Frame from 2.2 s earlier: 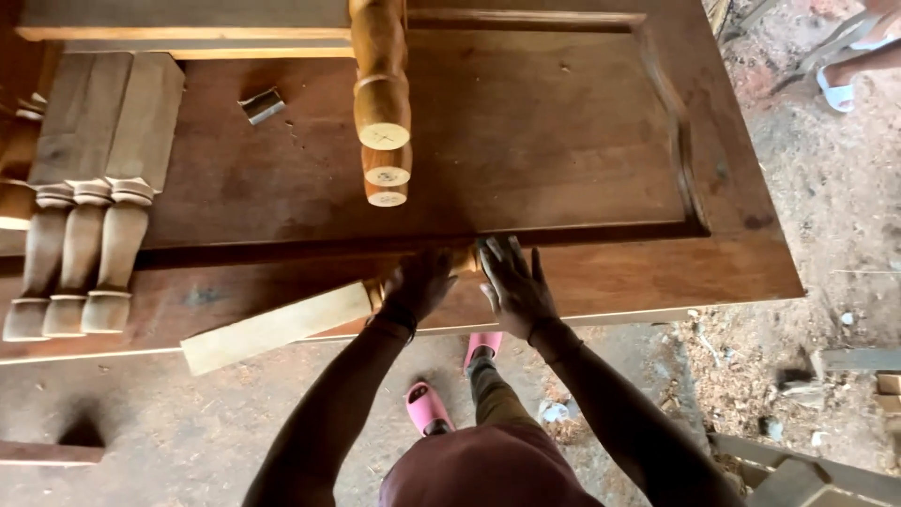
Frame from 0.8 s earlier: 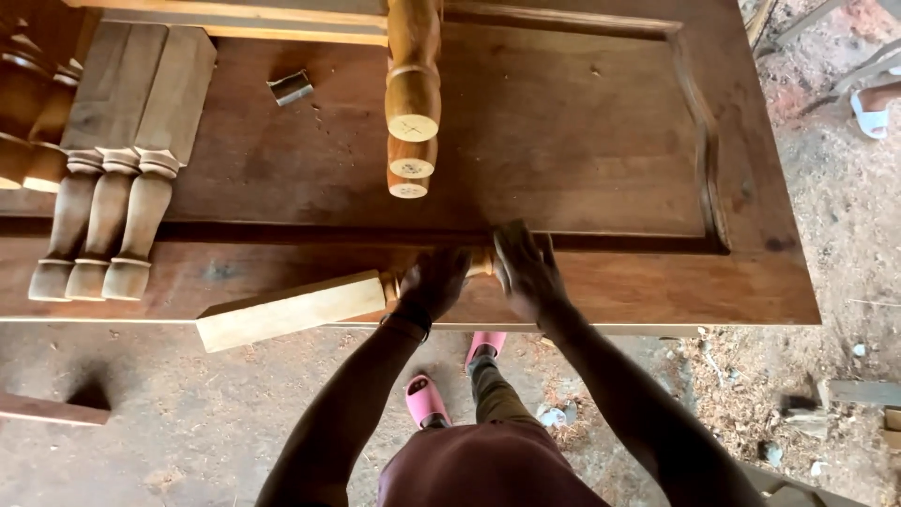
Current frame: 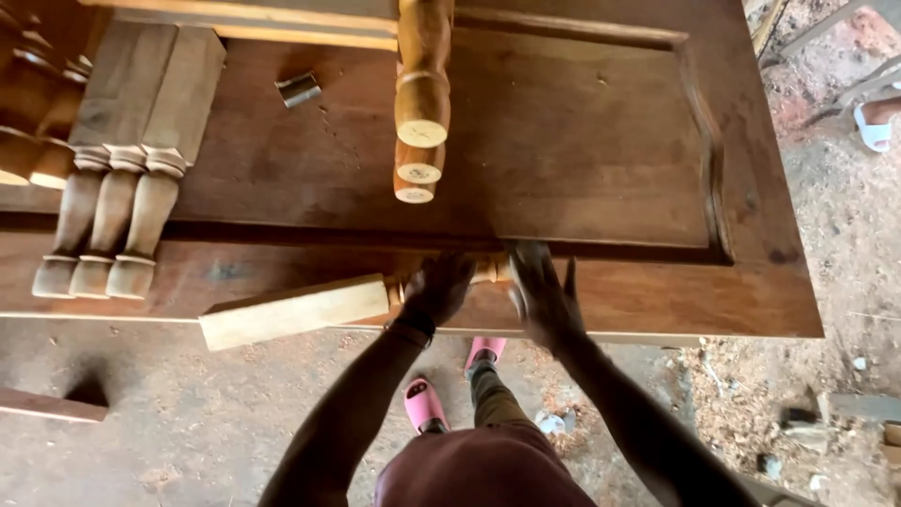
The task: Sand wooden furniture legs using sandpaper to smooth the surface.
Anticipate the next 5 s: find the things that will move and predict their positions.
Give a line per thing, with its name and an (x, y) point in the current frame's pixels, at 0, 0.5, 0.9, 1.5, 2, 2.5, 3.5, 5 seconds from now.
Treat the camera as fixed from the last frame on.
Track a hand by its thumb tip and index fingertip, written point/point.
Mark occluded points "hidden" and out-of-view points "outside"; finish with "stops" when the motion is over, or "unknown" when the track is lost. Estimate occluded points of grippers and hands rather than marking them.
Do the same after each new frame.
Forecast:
grey-green sandpaper sheet: (522, 268) (533, 292) (558, 275) (518, 271) (513, 269) (510, 256) (515, 285) (514, 272)
right hand: (511, 284)/(513, 245) (531, 311)/(528, 273) (559, 287)/(551, 249) (508, 294)/(508, 262) (504, 295)/(501, 259) (499, 273)/(497, 244) (507, 304)/(505, 262) (510, 291)/(509, 255)

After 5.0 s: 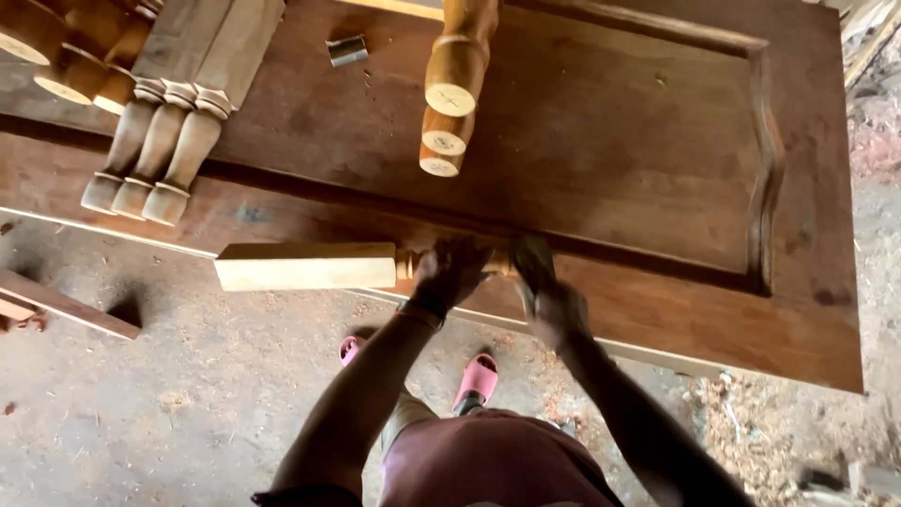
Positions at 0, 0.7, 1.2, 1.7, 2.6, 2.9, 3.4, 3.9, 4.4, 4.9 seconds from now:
turned wooden furniture leg: (383, 265) (381, 260) (383, 263) (382, 253) (381, 262) (383, 257) (381, 261) (395, 268) (491, 328) (444, 378)
grey-green sandpaper sheet: (528, 262) (518, 246) (526, 267) (532, 289) (533, 240) (534, 250) (534, 248) (603, 270) (571, 249) (593, 268)
left hand: (494, 272)/(490, 242) (492, 273)/(492, 241) (495, 273)/(493, 239) (493, 267)/(489, 238) (494, 270)/(488, 243) (494, 271)/(490, 243) (495, 268)/(487, 243) (490, 259)/(499, 230) (549, 291)/(527, 262) (550, 320)/(526, 283)
right hand: (520, 280)/(527, 245) (512, 261)/(511, 228) (517, 283)/(521, 245) (534, 315)/(532, 282) (533, 258)/(527, 222) (529, 269)/(530, 240) (529, 259)/(529, 229) (627, 273)/(608, 266) (603, 302)/(619, 280) (644, 299)/(623, 271)

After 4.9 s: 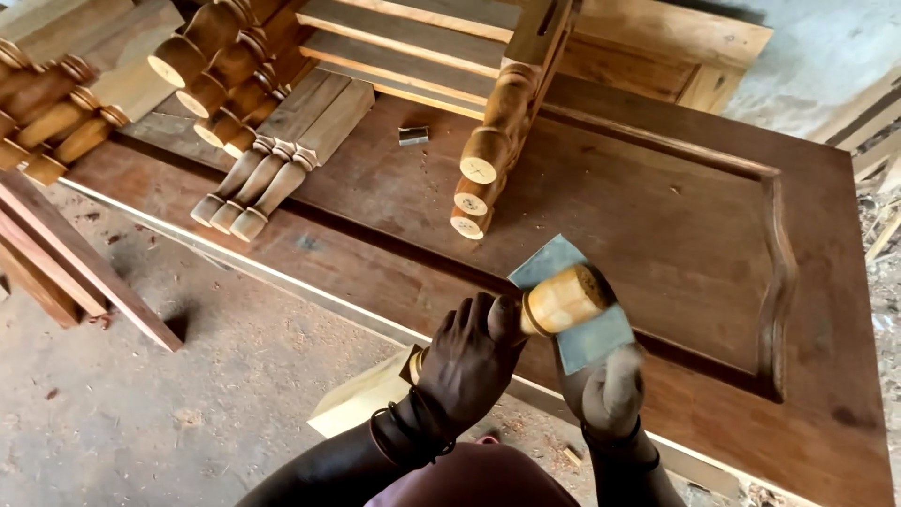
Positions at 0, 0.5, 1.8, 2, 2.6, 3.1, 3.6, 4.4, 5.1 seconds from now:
turned wooden furniture leg: (429, 363) (418, 301) (440, 304) stops
grey-green sandpaper sheet: (580, 317) (591, 341) (563, 321) (568, 336) (565, 320) (565, 333) (567, 326) (565, 318) (564, 331)
left hand: (524, 332)/(508, 297) (525, 317)/(536, 299) (540, 345)/(530, 317) stops
right hand: (624, 352)/(606, 322) (610, 326)/(589, 306) (557, 334)/(562, 304) (557, 347)/(565, 315) (562, 336)/(563, 304) (561, 348)/(563, 312) stops

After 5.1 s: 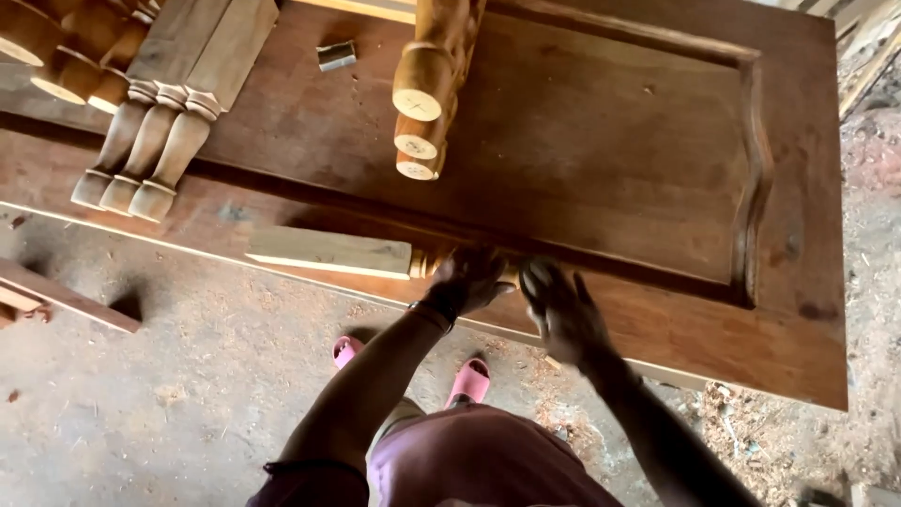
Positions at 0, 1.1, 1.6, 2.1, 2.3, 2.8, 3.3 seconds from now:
grey-green sandpaper sheet: (534, 280) (531, 283) (533, 268) (525, 262) (530, 291) (542, 311) (534, 262)
right hand: (531, 302)/(525, 263) (527, 300)/(523, 266) (527, 296)/(523, 260) (528, 277)/(524, 244) (526, 311)/(520, 275) (550, 338)/(539, 299) (531, 278)/(529, 246)

